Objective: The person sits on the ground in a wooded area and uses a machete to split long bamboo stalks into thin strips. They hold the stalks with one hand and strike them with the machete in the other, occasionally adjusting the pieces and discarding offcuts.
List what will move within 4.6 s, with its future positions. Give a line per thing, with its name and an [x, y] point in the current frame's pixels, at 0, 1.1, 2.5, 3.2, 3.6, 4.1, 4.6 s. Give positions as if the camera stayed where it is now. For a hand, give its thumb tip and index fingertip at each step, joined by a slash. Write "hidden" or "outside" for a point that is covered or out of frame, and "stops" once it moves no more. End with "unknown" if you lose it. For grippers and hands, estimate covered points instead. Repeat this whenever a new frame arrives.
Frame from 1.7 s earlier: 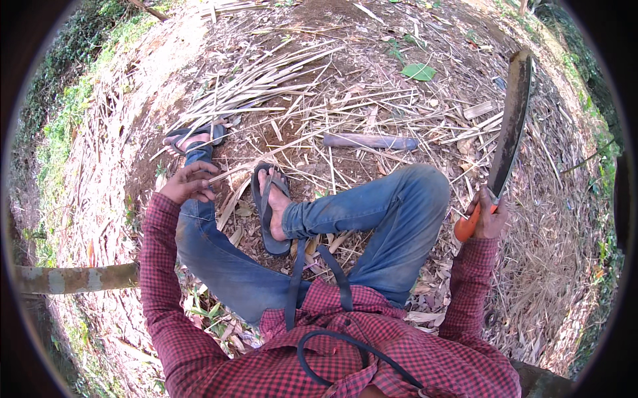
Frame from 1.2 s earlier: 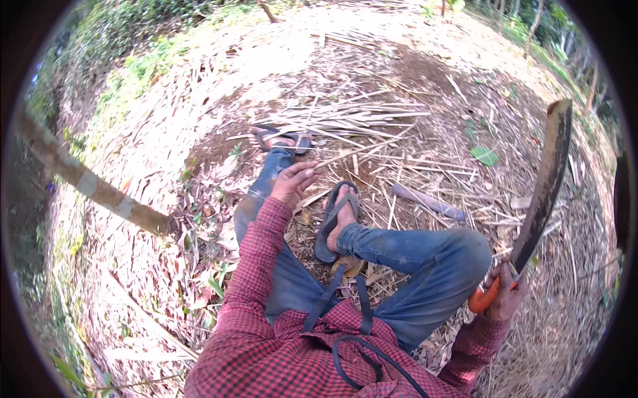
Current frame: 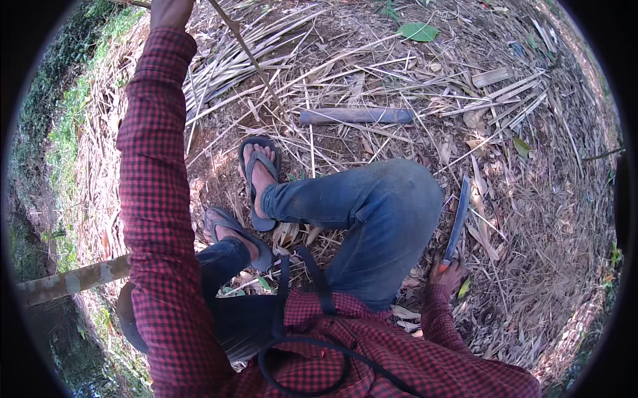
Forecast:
machete with orange handle: [458, 221] [443, 228] [212, 97] [267, 121] [277, 128] [281, 140] [288, 89]
long thin bamboo stick: [242, 45] [257, 56] [164, 81] [176, 74] [185, 71] [170, 71] [127, 73]
left hand: outside outside [116, 76]/[134, 82] [122, 64]/[136, 72] [127, 58]/[137, 65] [105, 60]/[114, 67] [61, 88]/[69, 84]
right hand: [438, 258]/[455, 262] [427, 263]/[444, 266] [220, 146]/[243, 135] [271, 160]/[289, 157] [278, 169]/[296, 167] [278, 173]/[294, 171] [276, 130]/[295, 134]

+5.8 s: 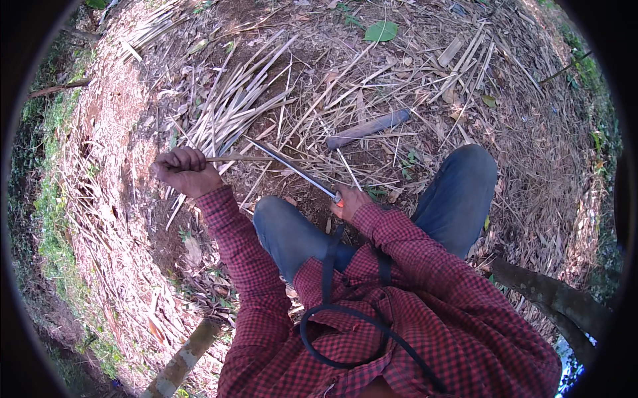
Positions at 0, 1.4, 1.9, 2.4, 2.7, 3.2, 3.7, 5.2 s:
machete with orange handle: [301, 173] [280, 172] [303, 167] [312, 174] [327, 182] [313, 173] [337, 108] [252, 171]
long thin bamboo stick: [239, 158] [258, 173] [261, 165] [258, 168] [241, 178] [187, 191] [285, 162] [226, 165]
left hand: [154, 162]/[176, 166] [172, 194]/[200, 192] [174, 178]/[203, 176] [166, 187]/[194, 184] [147, 202]/[173, 199] [89, 291]/[105, 284] [206, 207]/[212, 204] [189, 164]/[193, 157]
right hand: [335, 205]/[343, 193] [317, 207]/[323, 192] [331, 204]/[338, 192] [338, 216]/[346, 199] [347, 211]/[354, 198] [333, 206]/[343, 193] [315, 145]/[315, 136] [303, 209]/[305, 192]

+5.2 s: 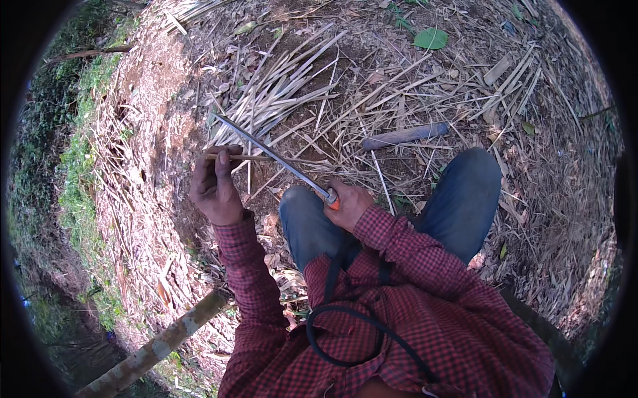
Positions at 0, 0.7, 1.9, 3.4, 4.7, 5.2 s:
machete with orange handle: [282, 162] [331, 170] [344, 182] [322, 185] [344, 163] [311, 162]
long thin bamboo stick: [257, 158] [276, 157] [245, 170] [256, 169] [167, 179] [233, 167]
left hand: [222, 153]/[226, 147] [206, 154]/[230, 152] [151, 180]/[167, 170] [176, 187]/[198, 178] [104, 244]/[114, 227] [171, 182]/[190, 173]
right hand: [327, 206]/[331, 190] [351, 208]/[355, 201] [367, 217]/[374, 208] [358, 219]/[360, 203] [359, 206]/[367, 198] [338, 202]/[343, 186]

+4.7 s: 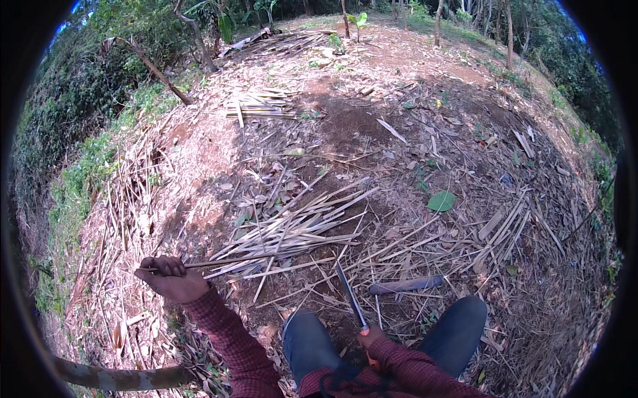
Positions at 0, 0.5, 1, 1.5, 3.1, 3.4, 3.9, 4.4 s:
machete with orange handle: [353, 300] [329, 294] [334, 288] [354, 268] [432, 208] [485, 283] [495, 329] [493, 328]
long thin bamboo stick: [227, 262] [288, 279] [262, 275] [288, 277] [310, 275] [237, 236] hidden hidden
left hand: [135, 272]/[155, 267] [230, 266]/[247, 267] [171, 278]/[194, 278] [204, 235]/[225, 241] [299, 312]/[308, 315] [241, 260]/[233, 253] [443, 266]/[444, 262] [486, 252]/[487, 247]
right hand: [358, 337]/[365, 332] [345, 330]/[351, 318] [353, 323]/[359, 312] [352, 306]/[355, 300] [444, 236]/[447, 227] [474, 304]/[481, 311] [479, 342]/[490, 348] [478, 343]/[486, 351]

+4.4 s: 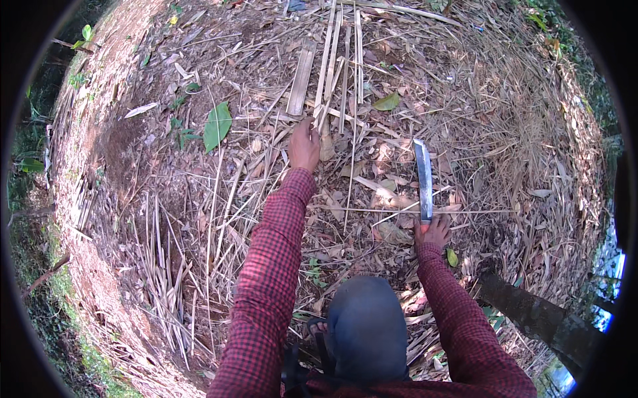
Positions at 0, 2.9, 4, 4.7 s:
machete with orange handle: [425, 186] [427, 157] [429, 179] [430, 170]
flat bamboo strip: hidden hidden [231, 195] [140, 220]
left hand: [313, 131]/[310, 120] outside [234, 215]/[232, 201] [146, 230]/[142, 232]
right hand: [417, 221]/[438, 216] [430, 211]/[451, 203] [419, 217]/[438, 207] [420, 197]/[435, 191]

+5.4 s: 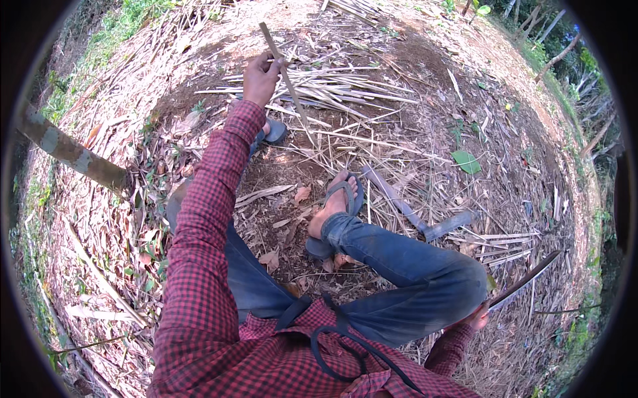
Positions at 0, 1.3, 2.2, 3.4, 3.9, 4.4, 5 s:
machete with orange handle: [516, 286] [393, 153] [293, 153] [296, 199] [310, 188] [321, 184] [323, 179]
flat bamboo strip: [288, 85] [277, 153] [258, 152] [251, 153] [254, 132] [259, 134] [274, 128]
left hand: [279, 58]/[279, 56] [246, 190]/[242, 187] [227, 141]/[223, 137] [216, 132]/[212, 135] [206, 110]/[203, 105] [210, 113]/[208, 119] [213, 102]/[220, 99]
right hand: [487, 300]/[481, 299] [383, 183]/[381, 189] [315, 208]/[319, 207] [309, 237]/[317, 238] [322, 222]/[331, 227] [326, 213]/[336, 217] [327, 210]/[332, 219]

